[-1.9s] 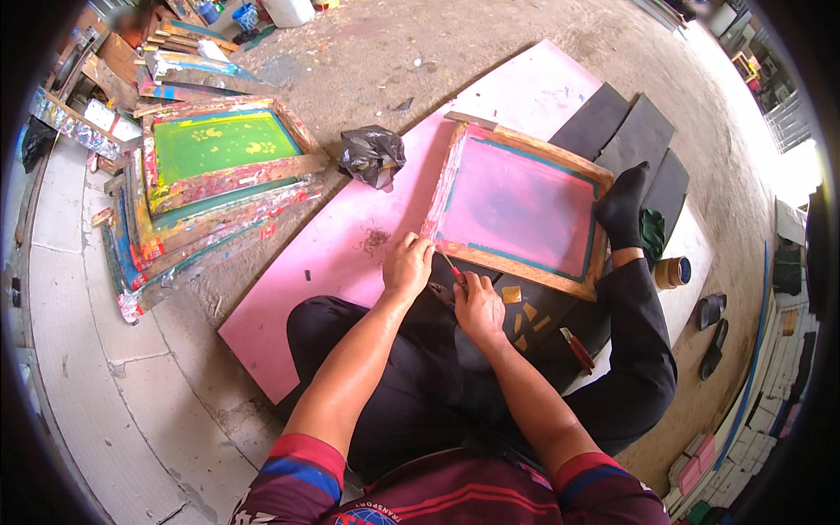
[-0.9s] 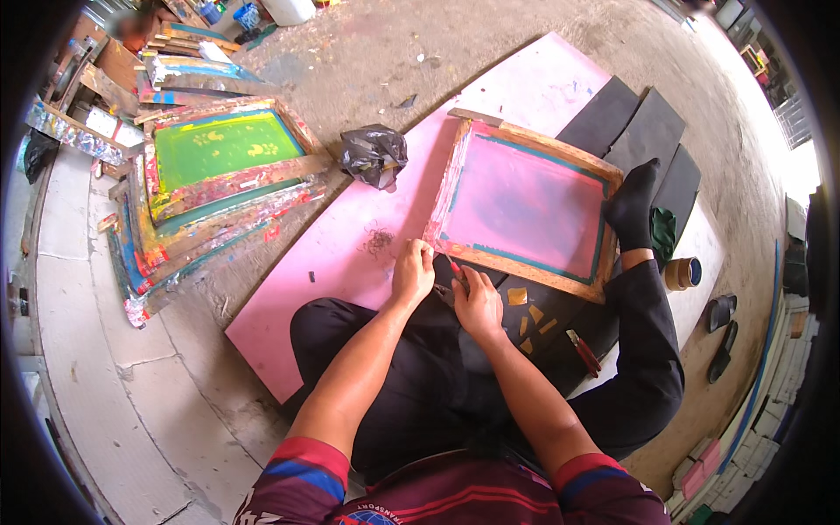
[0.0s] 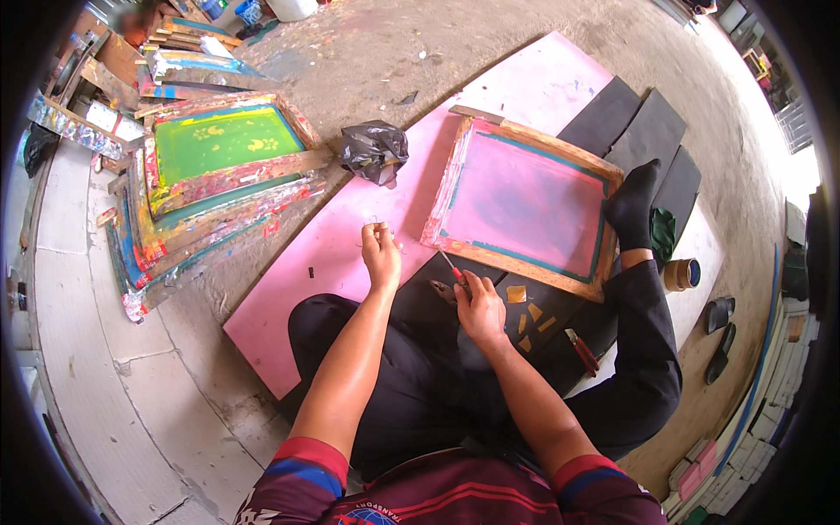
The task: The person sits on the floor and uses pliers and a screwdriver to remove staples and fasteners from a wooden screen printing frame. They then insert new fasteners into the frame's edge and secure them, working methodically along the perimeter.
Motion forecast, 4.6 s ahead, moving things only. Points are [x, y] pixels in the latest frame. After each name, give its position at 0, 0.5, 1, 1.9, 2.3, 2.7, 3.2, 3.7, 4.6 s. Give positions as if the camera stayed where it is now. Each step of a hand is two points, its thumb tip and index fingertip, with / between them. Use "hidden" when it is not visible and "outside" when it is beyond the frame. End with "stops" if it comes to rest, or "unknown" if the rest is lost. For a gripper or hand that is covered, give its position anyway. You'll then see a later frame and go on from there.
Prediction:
wooden screen printing frame with pink mesh: [526, 205] [526, 205] [523, 206] [535, 214] [541, 235] [537, 236] [534, 232] [533, 229] [536, 235]
red-handled screwdriver: [457, 273] [464, 273] [487, 264] [523, 258] [528, 286] [506, 215] [496, 176] [493, 180] [500, 202]
left hand: [384, 222]/[386, 227] [428, 231]/[420, 219] [439, 236]/[427, 220] [447, 238]/[439, 231] [454, 259]/[441, 257] [464, 234]/[447, 216] [471, 221]/[458, 205] [470, 223]/[456, 201] [472, 233]/[456, 210]
right hand: [459, 287]/[466, 273] [467, 287]/[474, 275] [483, 277]/[503, 259] [515, 264]/[525, 261] [520, 286]/[531, 288] [502, 222]/[510, 218] [504, 191]/[497, 173] [504, 199]/[493, 174] [511, 218]/[500, 199]

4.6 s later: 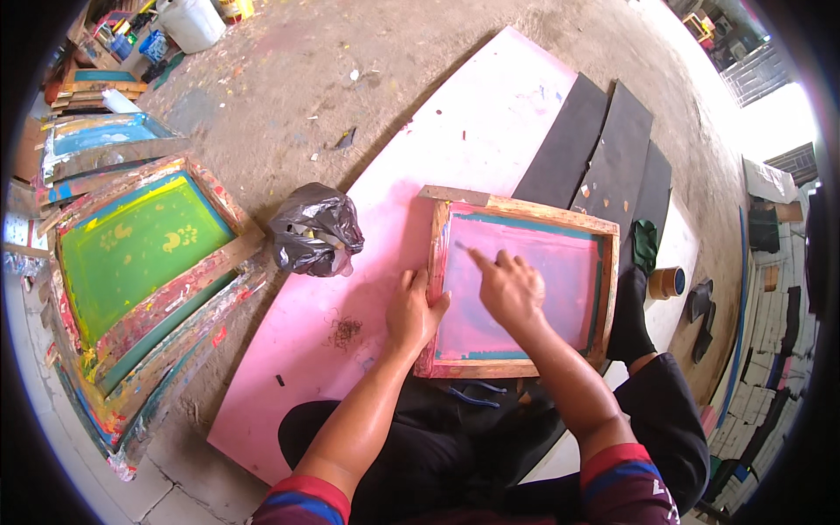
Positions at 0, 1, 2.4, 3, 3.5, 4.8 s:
red-handled screwdriver: [475, 256] [463, 229] [446, 218] [464, 259] [469, 285] [456, 335]
left hand: [447, 295]/[423, 269] [449, 291]/[427, 264] [446, 292]/[427, 264] [444, 279]/[438, 264] [408, 270]/[403, 263] [300, 224]/[287, 233]
right hand: [491, 273]/[475, 251] [480, 241]/[464, 224] [446, 225]/[451, 225] [444, 264]/[450, 265] [449, 289]/[457, 287] [453, 350]/[458, 325]

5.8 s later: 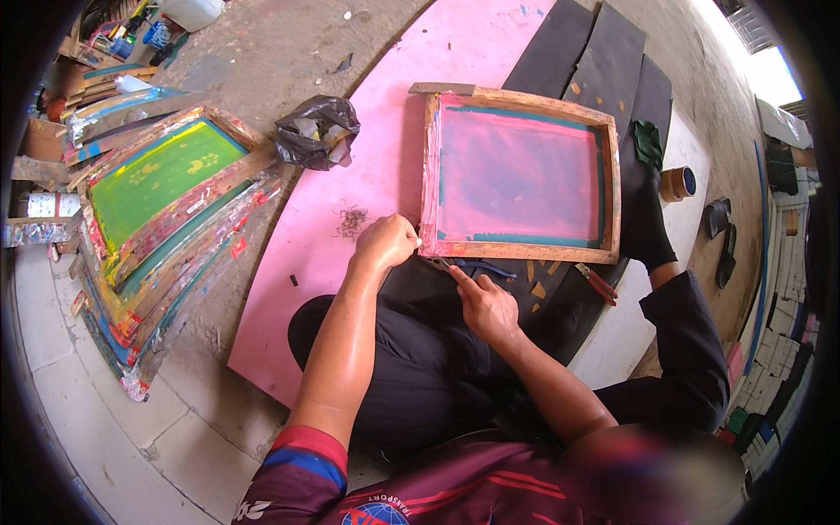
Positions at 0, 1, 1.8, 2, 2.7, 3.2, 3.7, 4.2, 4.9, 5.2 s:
red-handled screwdriver: [451, 270] [448, 250] [444, 229] [445, 239] [445, 235] [449, 216] [444, 172] [431, 136] [333, 131] [436, 169]
left hand: [418, 243]/[412, 246] [418, 238]/[414, 237] [419, 240]/[416, 239] [420, 239]/[417, 239] [422, 232]/[418, 233] [419, 226]/[413, 227] [424, 227]/[410, 231] [429, 203]/[421, 209] [425, 203]/[419, 198] [430, 208]/[424, 207]
right hand: [462, 292]/[455, 269] [460, 277]/[449, 242] [449, 259]/[448, 231] [450, 264]/[448, 235] [449, 264]/[448, 234] [441, 227]/[451, 214] [439, 177]/[447, 174] [413, 149]/[417, 147] [324, 141]/[332, 134] [435, 183]/[437, 156]

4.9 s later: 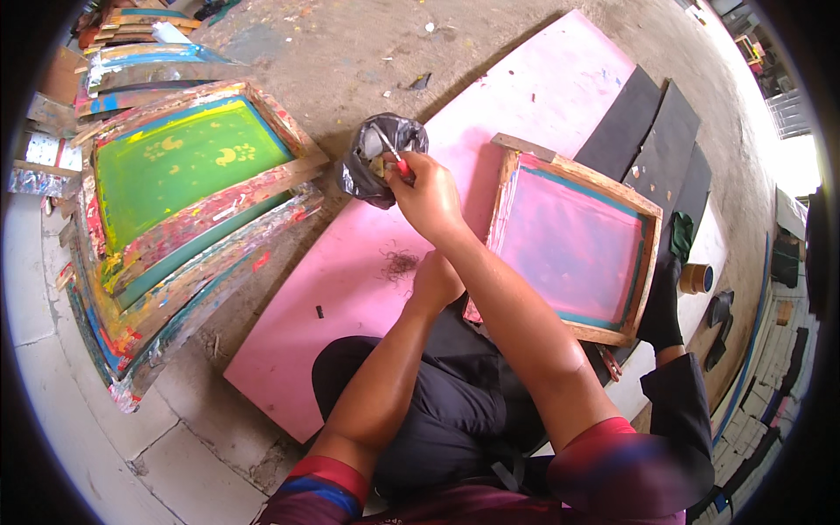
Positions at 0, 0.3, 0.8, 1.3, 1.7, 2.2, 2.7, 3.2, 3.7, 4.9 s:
red-handled screwdriver: [400, 163] [503, 236] [487, 285] [484, 286] [483, 287] [484, 279] [489, 269] [492, 264] [518, 219] [509, 229]
left hand: [474, 259]/[465, 251] [479, 266]/[470, 262] [467, 262]/[468, 254] [463, 261]/[466, 252] [463, 261]/[468, 255] [462, 260]/[465, 254] [468, 268]/[468, 254] [467, 268]/[466, 252] [481, 275]/[469, 268] [484, 257]/[476, 257]
right hand: [389, 172]/[397, 165] [499, 251]/[507, 223] [487, 311]/[491, 279] [485, 313]/[487, 284] [484, 314]/[485, 285] [485, 304]/[486, 273] [488, 288]/[491, 259] [485, 275]/[492, 252] [513, 238]/[517, 219] [499, 231]/[505, 235]

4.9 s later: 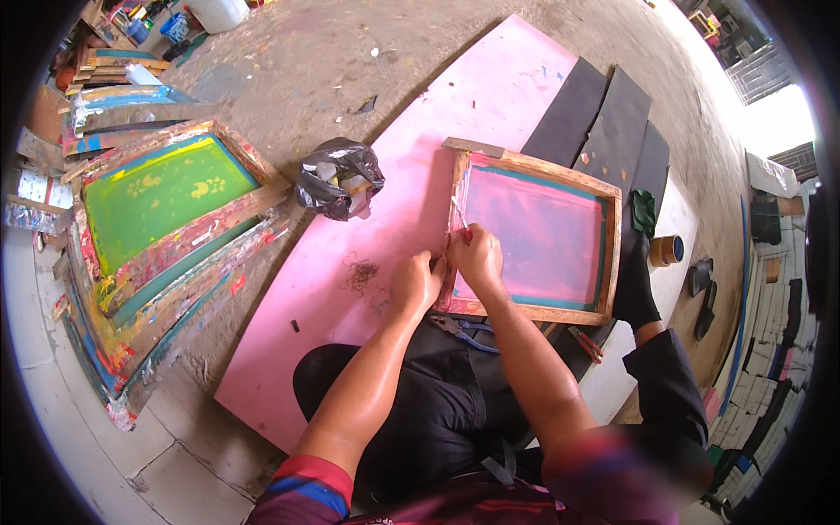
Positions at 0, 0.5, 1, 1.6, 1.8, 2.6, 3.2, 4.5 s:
red-handled screwdriver: [466, 230] [496, 230] [475, 283] [471, 278] [480, 278] [462, 288] [415, 225] [473, 261]
left hand: [445, 258]/[437, 260] [447, 257]/[437, 257] [445, 249]/[439, 249] [435, 245]/[431, 251] [449, 256]/[432, 262] [424, 249]/[419, 261] [392, 233]/[393, 236] [445, 250]/[431, 253]
right hand: [457, 233]/[463, 237] [476, 230]/[484, 238] [461, 281]/[466, 284] [456, 276]/[463, 279] [461, 276]/[466, 279] [448, 292]/[453, 291] [398, 232]/[401, 224] [482, 269]/[476, 256]

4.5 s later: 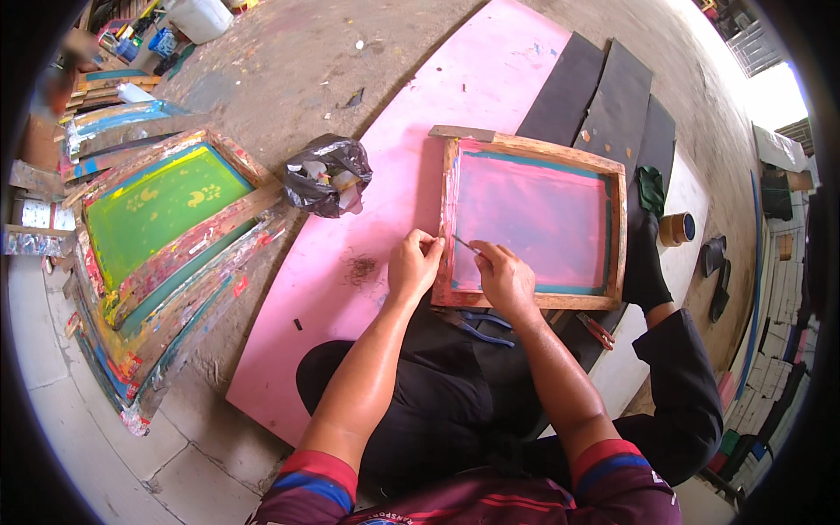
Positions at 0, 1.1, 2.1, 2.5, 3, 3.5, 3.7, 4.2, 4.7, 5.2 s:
red-handled screwdriver: [472, 249] [453, 257] [462, 253] [464, 263] [487, 285] [433, 218] [419, 205] [386, 198] [350, 164] [394, 189]
left hand: [444, 239]/[430, 244] [431, 242]/[426, 250] [419, 229]/[417, 237] [411, 242]/[422, 240] [426, 234]/[427, 230] [399, 212]/[405, 215] [390, 213]/[399, 211] [355, 203]/[365, 202] [327, 203]/[347, 193] [367, 205]/[382, 202]
right hand: [482, 258]/[475, 245] [465, 277]/[452, 257] [467, 262]/[465, 248] [461, 272]/[467, 260] [479, 289]/[489, 282] [406, 224]/[416, 213] [393, 208]/[401, 208] [358, 200]/[366, 207] [340, 180]/[344, 178] [381, 196]/[394, 196]

